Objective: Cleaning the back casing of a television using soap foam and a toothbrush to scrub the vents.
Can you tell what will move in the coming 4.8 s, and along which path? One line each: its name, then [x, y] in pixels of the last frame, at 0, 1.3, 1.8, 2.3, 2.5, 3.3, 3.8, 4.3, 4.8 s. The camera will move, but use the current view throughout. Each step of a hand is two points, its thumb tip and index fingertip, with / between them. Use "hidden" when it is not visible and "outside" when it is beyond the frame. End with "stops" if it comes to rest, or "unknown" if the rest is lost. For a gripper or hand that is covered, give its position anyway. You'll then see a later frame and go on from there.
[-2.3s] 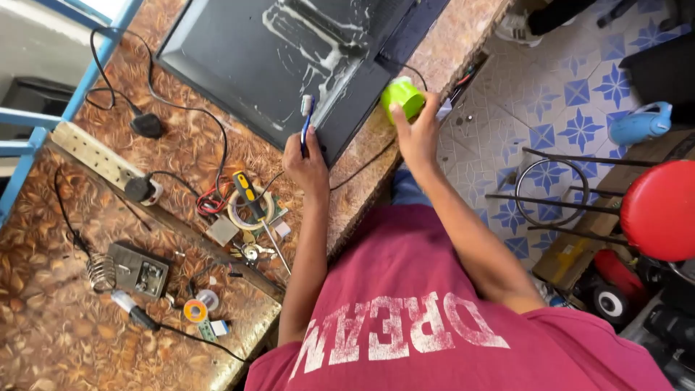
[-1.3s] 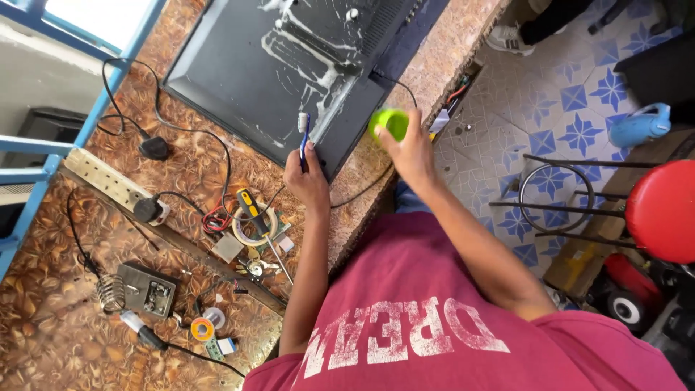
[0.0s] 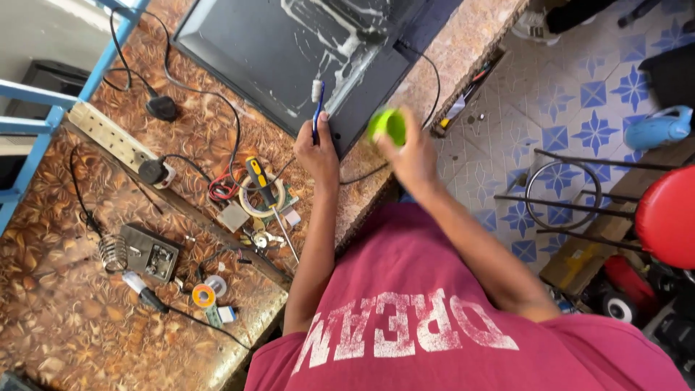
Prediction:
blue and white toothbrush: [318, 108] [309, 106] [298, 103] stops
lime green cap with brush top: [388, 127] [357, 170] [353, 152] [373, 165] [378, 151] [363, 164] [360, 166] [371, 148] [362, 161]
left hand: [321, 118]/[326, 127] [324, 119]/[327, 112] [314, 125]/[322, 121] stops
right hand: [378, 136]/[399, 111] [347, 187]/[371, 162] [347, 165]/[352, 136] [369, 163]/[383, 154] [378, 143]/[389, 137] [355, 179]/[367, 145] [359, 165]/[371, 165] [361, 163]/[389, 141] [351, 176]/[378, 154]

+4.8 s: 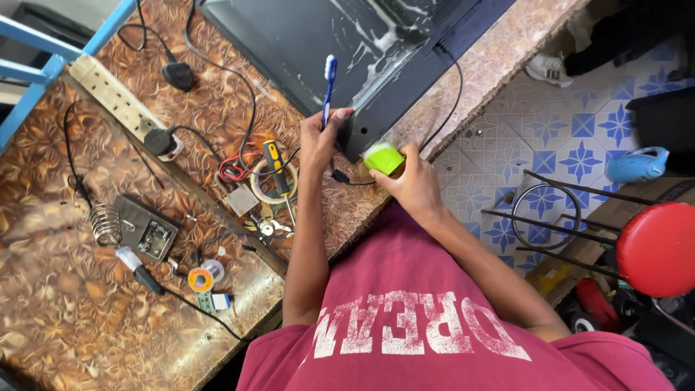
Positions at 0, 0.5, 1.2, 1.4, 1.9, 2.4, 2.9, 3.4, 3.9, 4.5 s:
lime green cap with brush top: [383, 160] [419, 120] [412, 127] [453, 86] [446, 89] [441, 95] [436, 103] [443, 95] [446, 91] [408, 129]
right hand: [370, 174]/[401, 154] [404, 136]/[434, 114] [401, 143]/[422, 118] [439, 100]/[469, 77] [435, 100]/[457, 74] [436, 93]/[449, 86] [437, 105]/[443, 98] [445, 93]/[450, 87] [445, 90]/[448, 89] [413, 127]/[417, 125]

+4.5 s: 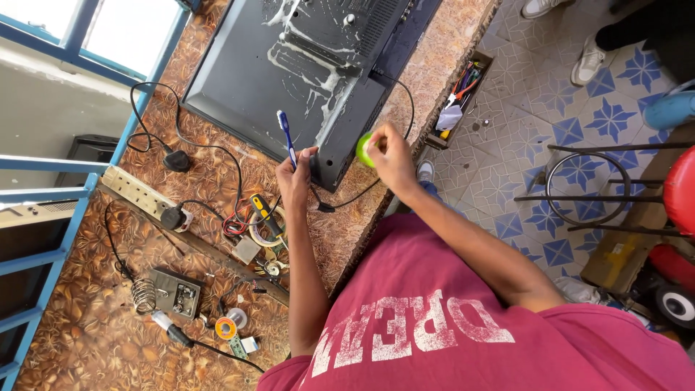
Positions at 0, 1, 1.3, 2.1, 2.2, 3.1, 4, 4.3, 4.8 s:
blue and white toothbrush: [288, 138] [291, 141] [303, 156] [299, 168] [300, 170] [300, 166] [306, 159] stops
lime green cap with brush top: [367, 150] [403, 151] [458, 114] outside outside [466, 8] outside [438, 2] [424, 30]
right hand: [372, 147]/[373, 144] [412, 132]/[415, 130] [479, 100]/[481, 103] outside outside [474, 6]/outside [447, 11]/[435, 20] [446, 28]/[444, 36] [441, 56]/[429, 65]

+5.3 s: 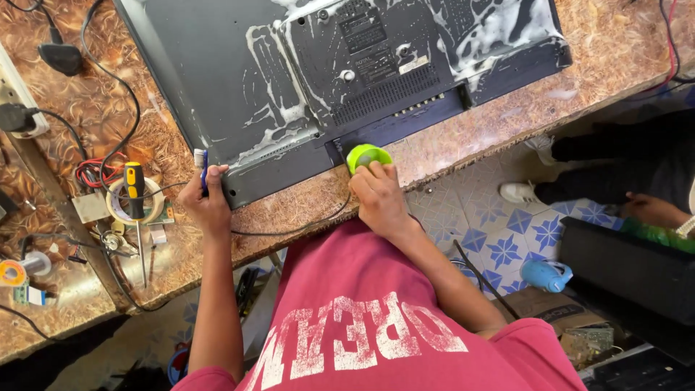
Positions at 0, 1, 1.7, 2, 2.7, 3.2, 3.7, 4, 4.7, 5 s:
blue and white toothbrush: [203, 171] [198, 173] [202, 173] [202, 175] [204, 174] [208, 172] [209, 172] [211, 175] [195, 171] [190, 179]
lime green cap with brush top: [368, 161] [498, 149] [574, 41] [554, 52] [450, 135] [482, 92] [446, 7] [450, 9] outside outside
left hand: [213, 165]/[228, 168] [213, 169]/[226, 171] [213, 168]/[225, 166] [214, 170]/[226, 168] [213, 170]/[227, 173] [214, 166]/[227, 172] [215, 167]/[224, 166] [217, 169]/[227, 165] [206, 168]/[217, 164] [202, 173]/[213, 168]
right hand: [358, 184]/[357, 197] [507, 158]/[520, 158] [560, 73]/[546, 59] [546, 81]/[529, 70] [463, 144]/[467, 142] [480, 105]/[479, 103] [442, 35]/[429, 38] [455, 28]/[447, 24] outside [621, 5]/outside

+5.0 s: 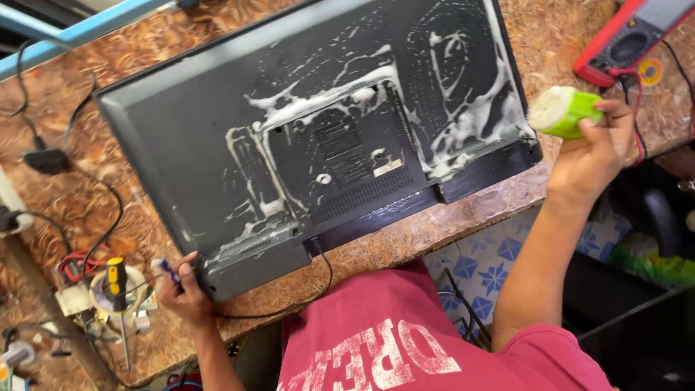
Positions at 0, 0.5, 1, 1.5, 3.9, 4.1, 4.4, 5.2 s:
blue and white toothbrush: [169, 272] [155, 270] [155, 268] [158, 268] hidden [151, 261] [154, 270] [315, 265]
lime green cap with brush top: [565, 113] [476, 118] [438, 119] [426, 91] [527, 224] [451, 255] [393, 250] [390, 244]
right hand: [581, 128]/[602, 110] [485, 143]/[480, 126] [440, 141]/[434, 144] [425, 111]/[416, 114] [541, 228]/[528, 210] [469, 242]/[460, 233] [409, 234]/[407, 232] [425, 256]/[417, 237]

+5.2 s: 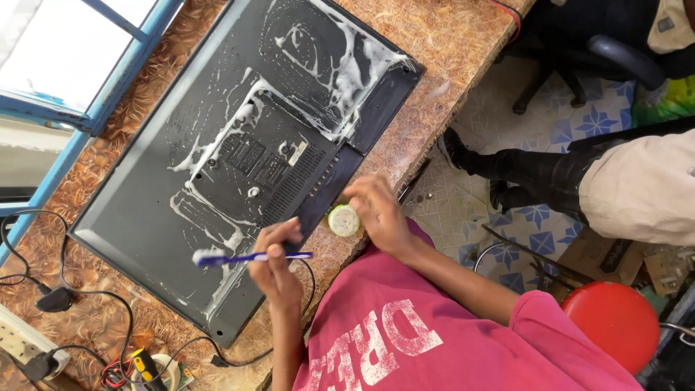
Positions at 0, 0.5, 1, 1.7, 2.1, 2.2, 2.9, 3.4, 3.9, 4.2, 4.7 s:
blue and white toothbrush: [250, 257] [372, 142] [411, 96] [386, 113] [359, 121] [366, 108] [360, 117] [375, 95] [400, 68] [399, 73] [404, 64]
left hand: [273, 246]/[296, 220] [314, 224]/[301, 196] [294, 221]/[295, 207] [296, 206]/[300, 195] [296, 206]/[301, 197] [296, 208]/[300, 200] [302, 209]/[306, 201] stops
right hand: [352, 205]/[342, 194] [386, 169]/[379, 175] [429, 117]/[432, 106] [411, 126]/[398, 121] [396, 109]/[380, 113] [401, 93]/[375, 97] [379, 79]/[367, 94] [388, 58]/[380, 80] [420, 43]/[405, 54] [427, 41]/[407, 59] [425, 28]/[415, 51]

